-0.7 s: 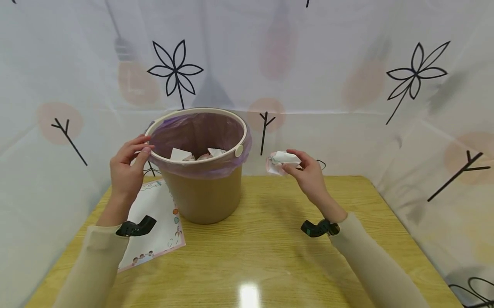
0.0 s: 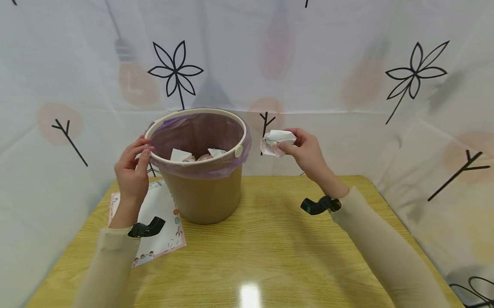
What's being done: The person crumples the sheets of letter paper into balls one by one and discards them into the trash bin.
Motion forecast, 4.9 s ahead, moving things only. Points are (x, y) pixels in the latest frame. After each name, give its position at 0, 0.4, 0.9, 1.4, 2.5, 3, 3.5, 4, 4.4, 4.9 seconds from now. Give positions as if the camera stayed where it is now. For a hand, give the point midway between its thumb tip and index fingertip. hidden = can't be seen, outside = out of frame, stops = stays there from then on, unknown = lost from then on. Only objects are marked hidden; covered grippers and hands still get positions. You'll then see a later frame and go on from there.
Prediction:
crumpled letter paper ball: (276, 142) (271, 128) (253, 116) (239, 120) (218, 133) (197, 148) stops
left hand: (155, 148) (155, 149) (155, 149) (155, 149) (155, 148) (156, 149) (155, 149) (149, 156) (155, 186) (163, 215)
right hand: (286, 139) (281, 124) (262, 112) (247, 115) (230, 121) (237, 123) (261, 125) (274, 168) (257, 199) (226, 233)

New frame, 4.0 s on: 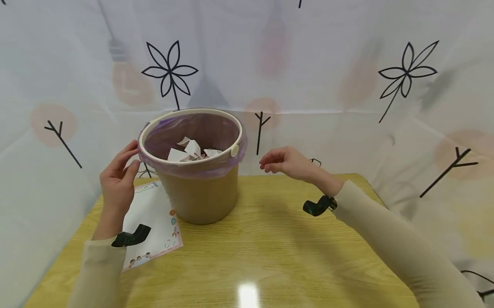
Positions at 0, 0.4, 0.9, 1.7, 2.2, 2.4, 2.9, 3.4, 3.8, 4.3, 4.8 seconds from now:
pink-bordered letter paper sheet: (144, 221) (144, 221) (144, 221) (153, 237) (156, 240) (154, 250) (171, 242) (192, 235) (215, 227) (245, 231) (258, 226)
left hand: (144, 156) (150, 187) (159, 216) (162, 236) (170, 232) (171, 232) (164, 207) (157, 205) (168, 209) (201, 223) (216, 219)
right hand: (270, 167) (253, 198) (223, 233) (201, 240) (199, 238) (196, 243) (210, 231) (236, 216) (263, 209) (293, 209) (311, 203)

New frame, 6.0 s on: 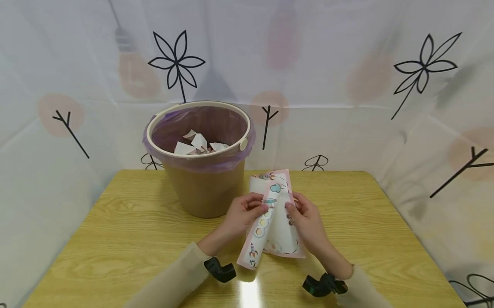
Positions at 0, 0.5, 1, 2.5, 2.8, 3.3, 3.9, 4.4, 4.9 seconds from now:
pink-bordered letter paper sheet: (272, 218) (272, 212) (274, 211) (278, 209) (279, 210) (278, 218) (275, 220) (275, 213) (275, 210)
left hand: (275, 205) (284, 202) (280, 189) (284, 192) (283, 189) (286, 191) (285, 198) stops
right hand: (292, 199) (289, 198) (289, 198) (292, 189) (293, 190) (293, 197) (288, 202) (290, 196) (284, 199)

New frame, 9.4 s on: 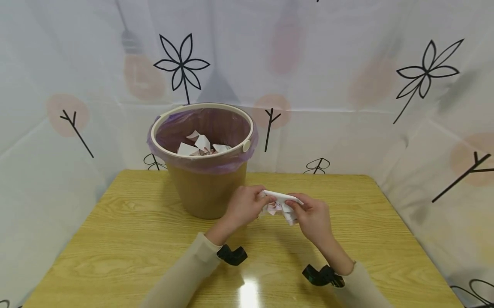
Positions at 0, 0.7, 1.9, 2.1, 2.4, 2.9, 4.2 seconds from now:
pink-bordered letter paper sheet: (280, 204) (274, 203) (276, 211) (275, 209) (273, 211) stops
left hand: (281, 199) (280, 192) (282, 198) (283, 202) (282, 203) (281, 207) (284, 216)
right hand: (292, 201) (285, 203) (287, 204) (287, 204) (285, 205) (285, 209) (288, 209)

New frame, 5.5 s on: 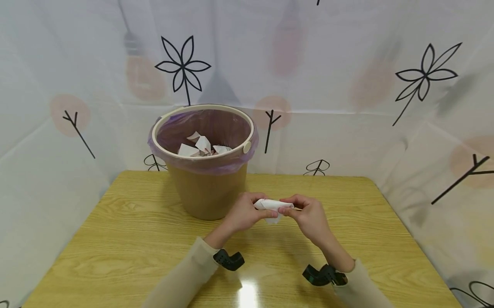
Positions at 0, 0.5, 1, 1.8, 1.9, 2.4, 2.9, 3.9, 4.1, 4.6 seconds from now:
pink-bordered letter paper sheet: (273, 208) (276, 208) (281, 203) (297, 182) (298, 179) (297, 160) (296, 147) (274, 116) (265, 110) (243, 108)
left hand: (283, 211) (276, 204) (254, 203) (179, 177) (170, 169) (150, 139) (161, 139) stops
right hand: (286, 207) (289, 208) (294, 201) (311, 182) (313, 178) (311, 159) (312, 147) (289, 111) (280, 103) (258, 98)

